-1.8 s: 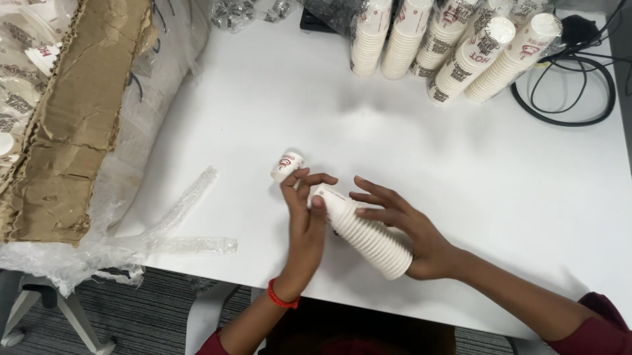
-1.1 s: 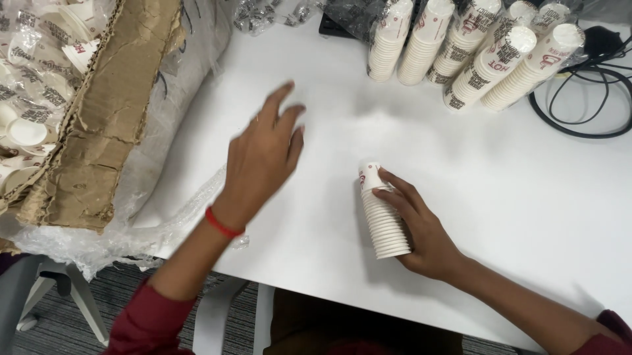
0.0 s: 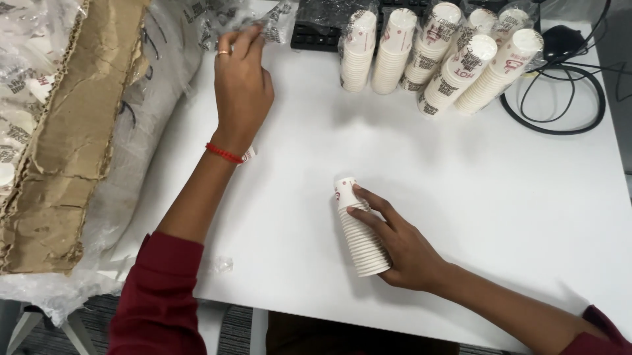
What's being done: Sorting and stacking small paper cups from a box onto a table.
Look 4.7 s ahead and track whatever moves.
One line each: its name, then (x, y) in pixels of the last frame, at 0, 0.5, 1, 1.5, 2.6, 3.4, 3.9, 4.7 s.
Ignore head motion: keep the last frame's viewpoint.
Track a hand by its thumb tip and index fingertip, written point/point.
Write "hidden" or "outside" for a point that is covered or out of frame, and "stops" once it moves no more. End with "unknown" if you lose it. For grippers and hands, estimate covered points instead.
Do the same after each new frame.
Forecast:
tall stack of paper cups: (360, 228) (384, 198) (399, 194) (399, 193) (369, 225) (370, 221) (366, 216) (380, 194)
clear printed plastic sleeve: (269, 20) (307, 144) (309, 157) (294, 152) (313, 138) (357, 136) (351, 137) (375, 169)
left hand: (254, 66)/(261, 35) (308, 188)/(299, 163) (307, 191)/(317, 160) (355, 193)/(343, 181) (339, 177)/(339, 171) (353, 190)/(350, 191) (347, 185)/(343, 178) (386, 256)/(407, 245)
right hand: (364, 258)/(348, 210) (387, 223)/(387, 175) (389, 214)/(410, 172) (393, 214)/(410, 173) (371, 249)/(365, 205) (362, 253)/(373, 177) (363, 242)/(366, 186) (386, 229)/(407, 190)

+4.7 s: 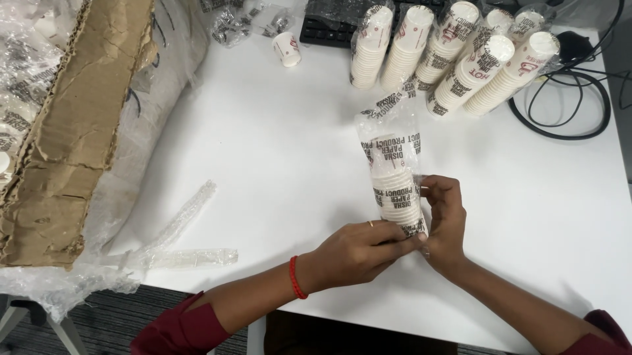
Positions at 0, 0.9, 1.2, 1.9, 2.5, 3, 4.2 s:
tall stack of paper cups: (396, 187) (365, 216) (362, 216) (367, 217) (366, 230) (322, 191) (428, 75)
clear printed plastic sleeve: (392, 163) (372, 221) (368, 220) (380, 217) (366, 228) (320, 193) (428, 75)
left hand: (400, 249)/(424, 238) (432, 298)/(450, 288) (437, 299)/(452, 292) (391, 234)/(365, 224) (396, 258)/(389, 239) (289, 173)/(262, 154) (331, 195)/(326, 175)
right hand: (399, 224)/(423, 185) (391, 230)/(403, 212) (409, 229)/(413, 218) (438, 218)/(431, 207) (377, 269)/(388, 265) (348, 265)/(345, 233) (365, 173)/(368, 169)

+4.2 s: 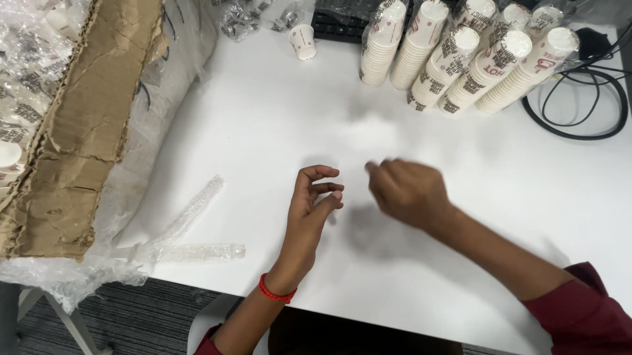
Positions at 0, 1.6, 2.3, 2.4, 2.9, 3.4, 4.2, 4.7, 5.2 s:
handful of paper cups: hidden hidden hidden hidden hidden hidden outside (319, 152) (288, 67)
left hand: (337, 193)/(332, 173) (47, 95)/(38, 53) (32, 128)/(19, 90) (65, 161)/(61, 107) (96, 136)/(89, 114) (64, 109)/(65, 103) outside (275, 211)/(252, 188) (207, 182)/(192, 154)
right hand: (372, 171)/(374, 167) (348, 228)/(342, 220) (349, 229)/(340, 219) (351, 228)/(342, 219) (350, 228)/(340, 219) (352, 227)/(341, 218) (121, 145)/(77, 110) (92, 95)/(77, 74) (108, 104)/(80, 68)

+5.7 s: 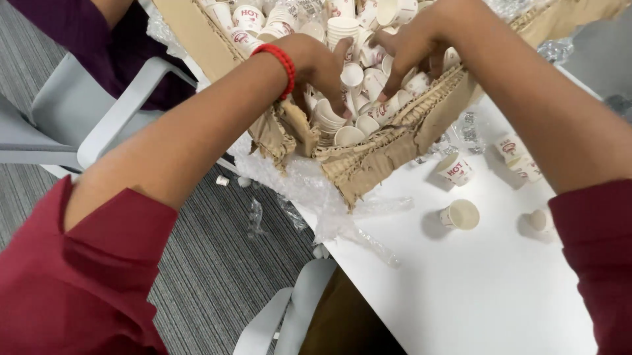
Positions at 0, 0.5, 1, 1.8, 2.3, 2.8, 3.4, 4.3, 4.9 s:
large bunch of paper cups: (363, 99) (361, 110) (359, 110) (348, 87) (380, 60) (629, 186) (531, 193) (522, 195) (522, 195)
white paper cup with red print: hidden hidden hidden hidden hidden hidden (401, 352) (432, 321) (456, 296)
left hand: (344, 120)/(339, 38) (329, 148)/(348, 86) (323, 142)/(351, 107) (336, 101)/(347, 74) (432, 70)/(402, 53) (610, 209)/outside (500, 202)/(546, 172) outside (424, 314)/(471, 314)
right hand: (385, 106)/(374, 47) (387, 142)/(359, 93) (381, 131)/(367, 113) (373, 89)/(364, 62) unknown

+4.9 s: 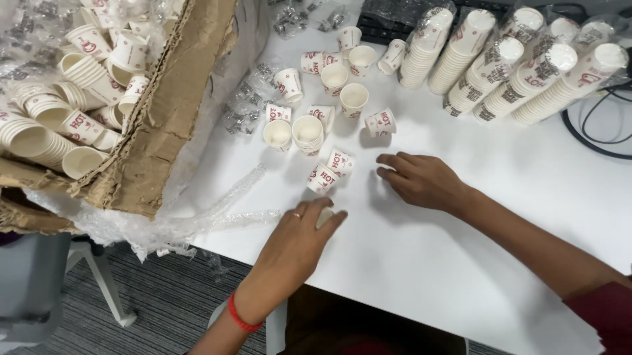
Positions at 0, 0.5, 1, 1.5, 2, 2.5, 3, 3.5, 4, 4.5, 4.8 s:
white paper cup with red print: (380, 122) (380, 122) (380, 122) (380, 122) (380, 122) (380, 122) (380, 122) (393, 126) (422, 211) (407, 211) (412, 211)
white paper cup with red print: (325, 217) (298, 179) (291, 183) stops
short stack of paper cups: (308, 134) (308, 134) (345, 117) (432, 211) (452, 223) (440, 229) (432, 219) (427, 216) (408, 205) (409, 207) (411, 210)
white paper cup with red print: hidden hidden hidden (403, 190) (408, 227) (410, 228) hidden hidden hidden hidden hidden
left hand: (318, 246)/(347, 221) (325, 189)/(320, 165) (333, 195)/(334, 173) (402, 241)/(394, 197) (408, 244)/(408, 223) (416, 249)/(416, 205) (414, 239)/(421, 201) (410, 236)/(416, 199) (402, 224)/(403, 190) stops
right hand: (392, 179)/(382, 170) (361, 166)/(343, 142) (349, 142)/(346, 126) (430, 233)/(427, 222) (450, 238)/(455, 235) (440, 245)/(436, 242) (449, 207)/(452, 197) (402, 128)/(412, 108) (445, 221)/(435, 213) (434, 208)/(429, 195) (401, 121)/(388, 105)

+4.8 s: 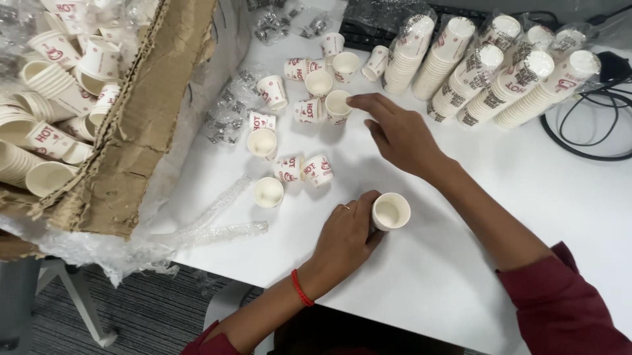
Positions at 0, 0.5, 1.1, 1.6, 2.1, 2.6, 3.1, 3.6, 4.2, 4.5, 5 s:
white paper cup with red print: (269, 192) (269, 192) (269, 192) (269, 192) (269, 192) (269, 192) (269, 192) (269, 192) (269, 192) (269, 192) (243, 173)
short stack of paper cups: (338, 106) (410, 178) (390, 213) (388, 213) hidden hidden hidden hidden hidden hidden hidden
white paper cup with red print: (317, 170) (317, 170) (317, 170) (393, 165) (394, 217) (397, 218) (396, 217) (394, 215) hidden hidden hidden
white paper cup with red print: (288, 169) (288, 169) (288, 169) (288, 169) (288, 169) (334, 115) hidden hidden hidden hidden hidden
white paper cup with red print: (309, 110) (309, 110) (309, 110) (309, 110) (309, 110) (309, 110) (283, 111) (349, 123) (389, 207) stops
left hand: (382, 231)/(377, 194) (377, 227)/(372, 190) (380, 233)/(376, 195) (378, 234)/(373, 195) (379, 237)/(377, 199) (379, 237)/(377, 201) (377, 236)/(377, 202) (378, 234)/(376, 200) (380, 233)/(375, 194) (362, 229)/(361, 186) (269, 174)/(256, 149)
right hand: (371, 123)/(357, 109) (423, 187)/(422, 182) (377, 151)/(369, 145) (407, 174)/(404, 170) (401, 158)/(385, 157) (332, 118)/(326, 111) (284, 121)/(297, 101) (362, 132)/(351, 110) (398, 223)/(377, 205) (393, 227)/(385, 213) (413, 207)/(430, 195)

